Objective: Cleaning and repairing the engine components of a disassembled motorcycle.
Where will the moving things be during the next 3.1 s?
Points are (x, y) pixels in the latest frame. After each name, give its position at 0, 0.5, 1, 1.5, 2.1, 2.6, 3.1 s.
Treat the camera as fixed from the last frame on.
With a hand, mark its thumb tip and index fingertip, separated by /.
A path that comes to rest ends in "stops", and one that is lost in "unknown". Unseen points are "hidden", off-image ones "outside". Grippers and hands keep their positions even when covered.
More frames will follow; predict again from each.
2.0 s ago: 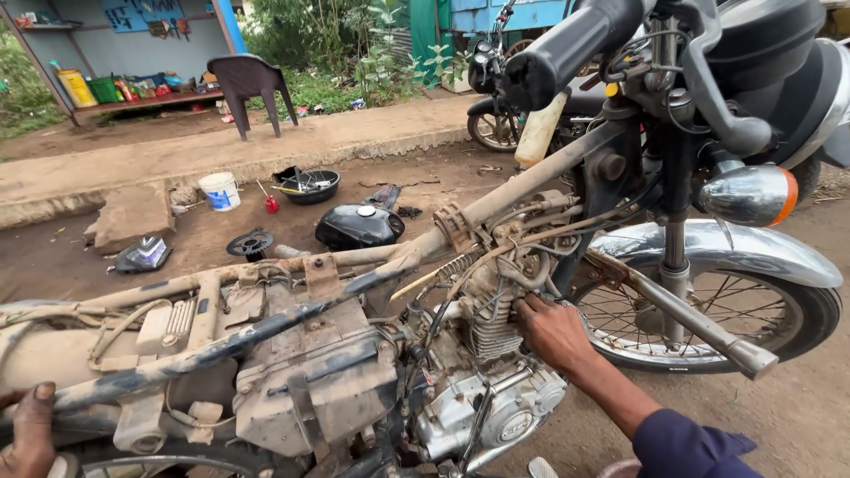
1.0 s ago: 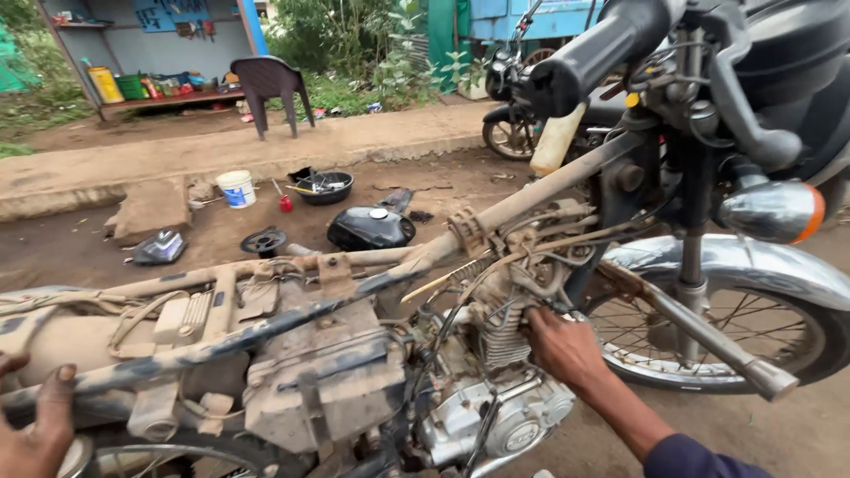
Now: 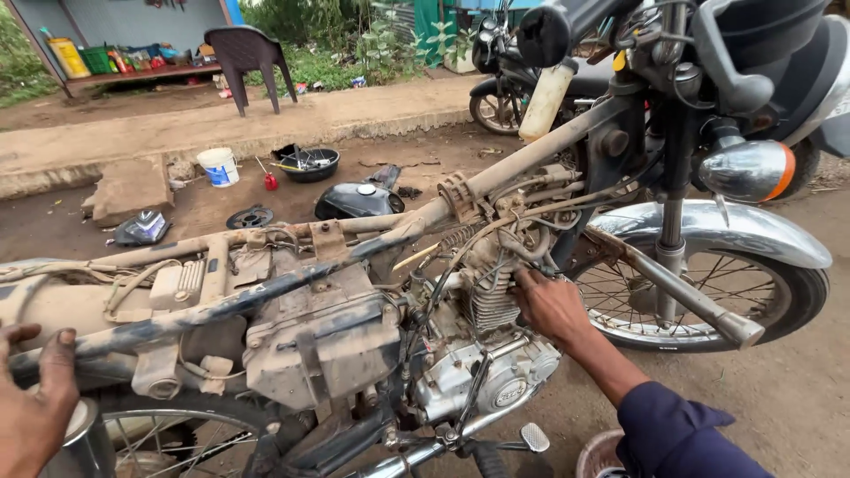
left hand: (62, 347)/(36, 353) (67, 341)/(29, 351) (77, 339)/(47, 351) (78, 341)/(51, 350) (81, 341)/(57, 348) (88, 332)/(55, 340) (93, 334)/(61, 343)

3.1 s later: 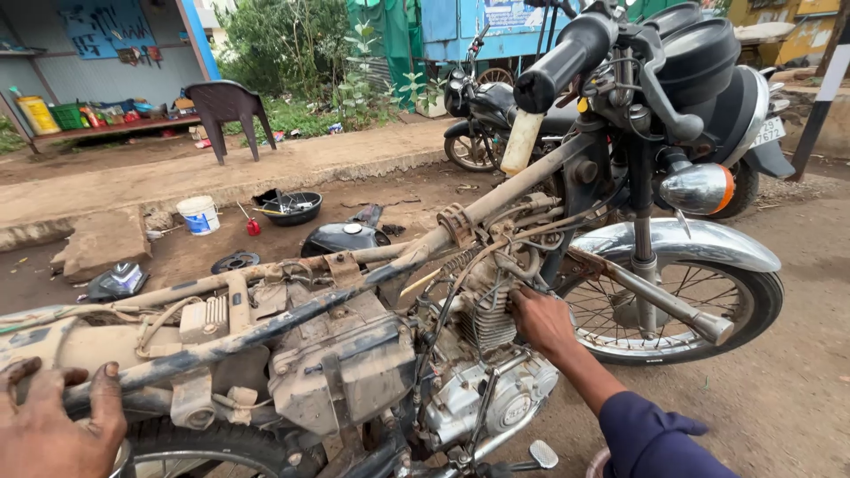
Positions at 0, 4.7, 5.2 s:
silver wrench: hidden (496, 344) (534, 352)
right hand: (512, 306)/(514, 294) (497, 337)/(487, 339) (536, 358)/(525, 362)

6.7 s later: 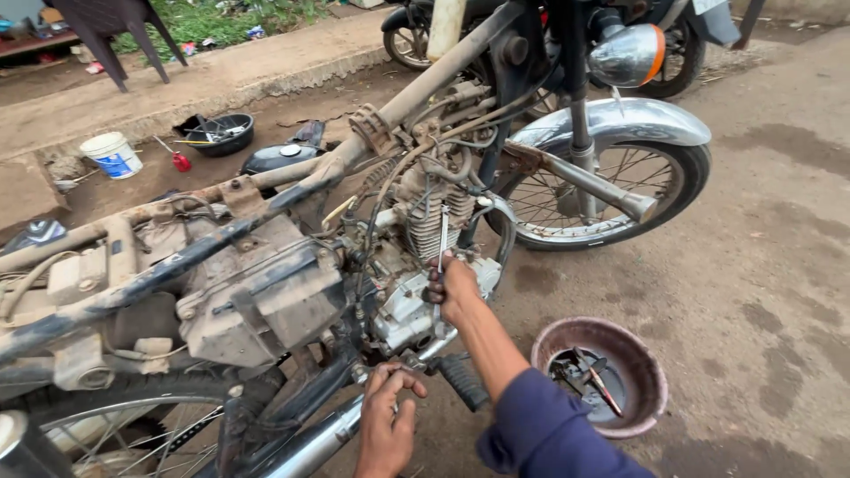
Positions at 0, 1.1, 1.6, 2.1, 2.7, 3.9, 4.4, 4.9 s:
silver wrench: (442, 266) (428, 273) (469, 272) (484, 261) (495, 255) (483, 246) (471, 258) (481, 256)
left hand: (406, 407)/(411, 399) (409, 409)/(413, 409) (416, 406)/(420, 414) (409, 401)/(418, 411) (408, 406)/(415, 410) (405, 400)/(412, 394) (402, 386)/(410, 383) (402, 385)/(411, 378)
right hand: (445, 255)/(434, 263) (431, 266)/(422, 271) (472, 262)/(461, 277) (481, 258)/(470, 269) (500, 253)/(494, 270) (479, 238)/(479, 267) (470, 250)/(471, 278) (477, 252)/(470, 267)

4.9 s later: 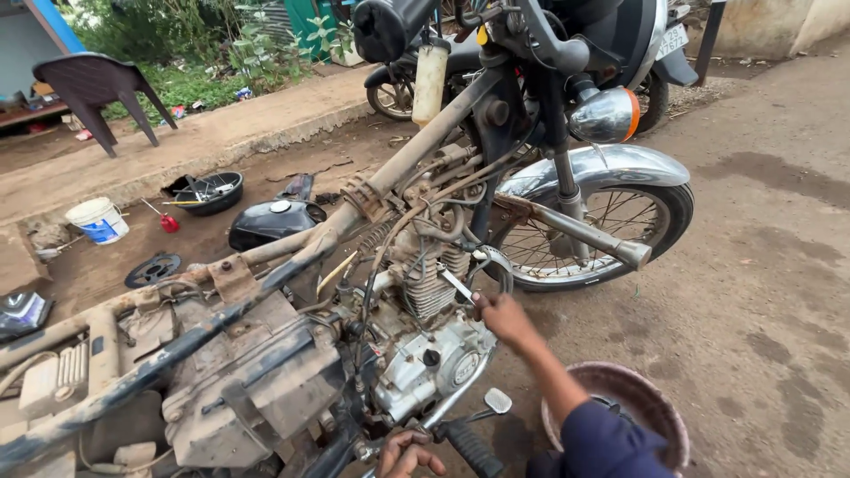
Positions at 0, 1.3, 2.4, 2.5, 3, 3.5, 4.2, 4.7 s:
silver wrench: (481, 304) (469, 308) (456, 325) (452, 329) (470, 312) (456, 323) (448, 326) (456, 331)
left hand: (411, 446)/(420, 436) (405, 458)/(412, 449) (410, 451)/(415, 449) (412, 462)/(416, 452) (410, 458)/(417, 449) (421, 453)/(427, 457) (431, 454)/(436, 455) (423, 423)/(448, 434)
right hand: (476, 301)/(471, 316) (465, 296)/(469, 319) (452, 298)/(449, 323) (445, 301)/(443, 326) (462, 293)/(459, 318) (451, 295)/(448, 320) (451, 301)/(441, 324) (459, 324)/(448, 344)

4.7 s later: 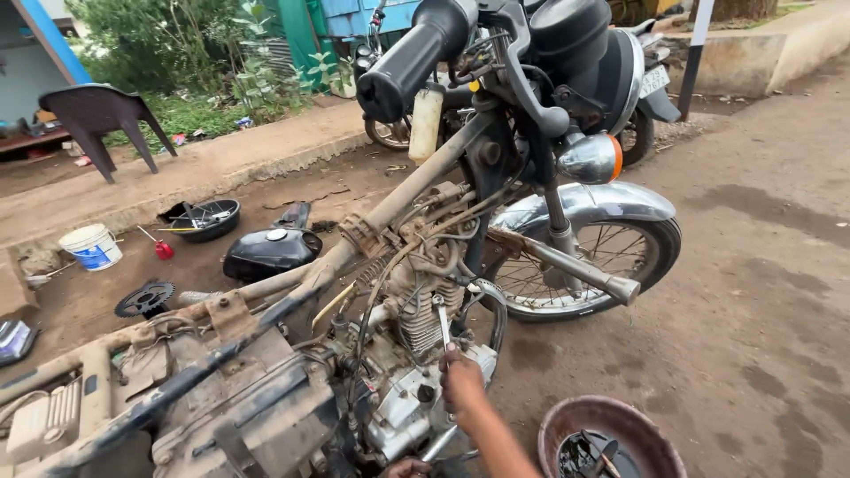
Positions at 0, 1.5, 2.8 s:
silver wrench: (449, 355) (434, 340) (464, 348)
left hand: (416, 448)/(441, 460) (423, 466)/(424, 446) (411, 447)/(429, 444)
right hand: (452, 347)/(442, 367) (443, 330)/(432, 351) (462, 323)/(464, 350)

